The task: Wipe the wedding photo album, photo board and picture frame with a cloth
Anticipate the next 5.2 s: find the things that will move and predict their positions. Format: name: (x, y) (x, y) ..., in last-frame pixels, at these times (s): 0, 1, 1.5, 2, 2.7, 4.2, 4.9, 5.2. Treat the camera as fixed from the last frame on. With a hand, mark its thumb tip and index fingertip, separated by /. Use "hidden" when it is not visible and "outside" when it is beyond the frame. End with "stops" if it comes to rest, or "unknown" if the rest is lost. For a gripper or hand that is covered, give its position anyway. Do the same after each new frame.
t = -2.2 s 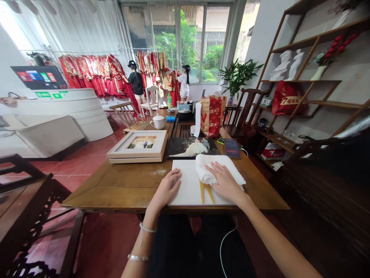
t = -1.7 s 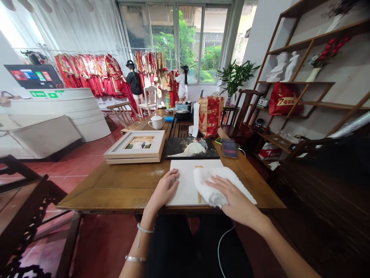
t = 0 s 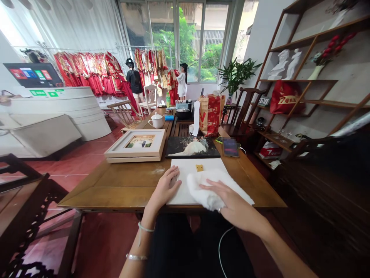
white folded cloth: (216, 189) (211, 177) (184, 160) (220, 166) (220, 204) (213, 168) (226, 176) (202, 165)
right hand: (224, 208)/(200, 187) (214, 192)/(198, 177) (182, 169)/(174, 166) (219, 178)/(208, 163) (239, 230)/(204, 207) (205, 181)/(196, 165) (230, 192)/(213, 173) (196, 178)/(188, 165)

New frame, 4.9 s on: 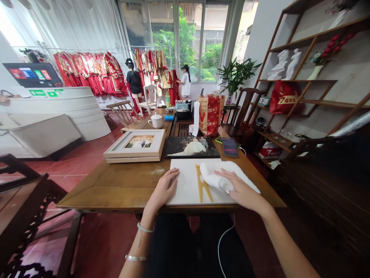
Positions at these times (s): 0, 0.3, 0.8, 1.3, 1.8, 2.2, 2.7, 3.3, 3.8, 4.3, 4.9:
white folded cloth: (227, 176) (202, 165) (209, 202) (200, 170) (213, 186) (194, 191) (229, 178) (237, 195) (221, 162) (188, 160) (201, 174)
right hand: (230, 193)/(213, 173) (196, 178)/(189, 165) (211, 225)/(189, 202) (191, 183)/(185, 169) (218, 207)/(198, 188) (189, 212)/(177, 192) (232, 196)/(214, 178) (243, 217)/(213, 193) (214, 170)/(206, 164) (183, 169)/(176, 164) (198, 191)/(184, 174)

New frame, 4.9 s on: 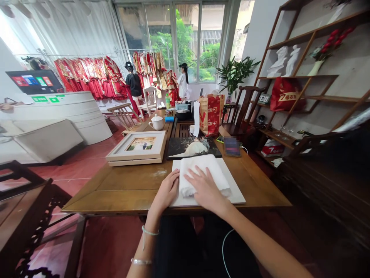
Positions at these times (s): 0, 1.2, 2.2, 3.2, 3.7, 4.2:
white folded cloth: (203, 175) (209, 198) (260, 184) (254, 193) (251, 197) (259, 208)
white wedding photo board with yellow stand: (203, 181) (203, 181) (200, 192) (236, 171) (248, 163) (245, 168)
dark wedding photo board: (193, 147) (193, 147) (193, 147) (193, 147) (191, 142) (171, 115)
left hand: (178, 179)/(184, 174) (179, 180)/(185, 173) (177, 216)/(190, 201) (187, 154)/(178, 150) (185, 146)/(177, 145) (156, 117)/(148, 114)
right hand: (200, 192)/(186, 175) (223, 222)/(193, 208) (252, 199)/(245, 180) unknown

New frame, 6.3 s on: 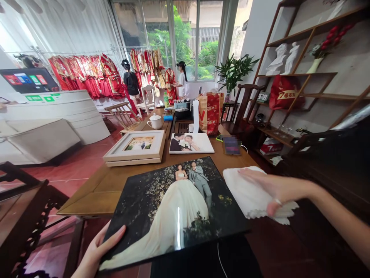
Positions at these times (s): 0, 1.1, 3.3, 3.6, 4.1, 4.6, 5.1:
white folded cloth: (257, 192) (241, 170) hidden (247, 152) (230, 163) (221, 155) (234, 191)
dark wedding photo board: (173, 207) (204, 182) (204, 178) stops
left hand: (133, 227)/(127, 206) (182, 188)/(175, 182) (185, 180)/(183, 166) (184, 179)/(182, 166) stops
right hand: (266, 211)/(239, 177) (250, 166)/(243, 167) unknown

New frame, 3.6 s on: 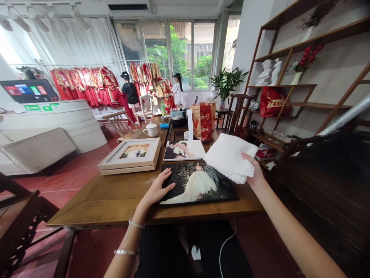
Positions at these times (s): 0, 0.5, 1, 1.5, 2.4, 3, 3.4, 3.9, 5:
white folded cloth: (230, 157) (216, 167) (209, 161) (218, 193) (216, 195) (208, 170) (214, 187) (192, 182) (200, 202)
left hand: (174, 184)/(173, 172) (173, 184)/(173, 171) (174, 184)/(173, 171) (172, 185)/(172, 172) (172, 185)/(171, 172) (172, 185)/(171, 172) (173, 185)/(173, 172) (168, 180)/(171, 171) (167, 180)/(170, 169)
right hand: (240, 153)/(235, 151) (222, 179)/(204, 170) (209, 171)/(196, 161) (226, 214)/(199, 195) (226, 217)/(197, 196) (212, 187)/(195, 173) (219, 206)/(197, 188) (191, 203)/(175, 185) (203, 226)/(181, 205)

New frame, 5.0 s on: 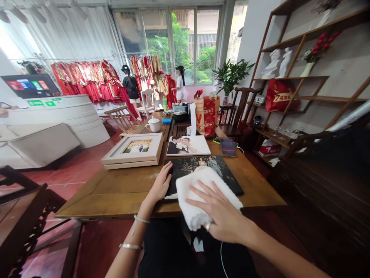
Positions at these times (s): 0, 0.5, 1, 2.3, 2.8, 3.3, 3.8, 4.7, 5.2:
white folded cloth: (205, 197) (201, 176) (222, 187) (210, 169) (204, 170) (202, 180) (217, 158) (218, 157) (228, 183)
right hand: (209, 221)/(186, 199) (187, 193)/(185, 173) (215, 203)/(203, 185) (208, 185)/(197, 171) (221, 179)/(205, 165) (207, 199)/(186, 181) (213, 169)/(204, 158) (219, 168)/(209, 157) (243, 204)/(213, 184)

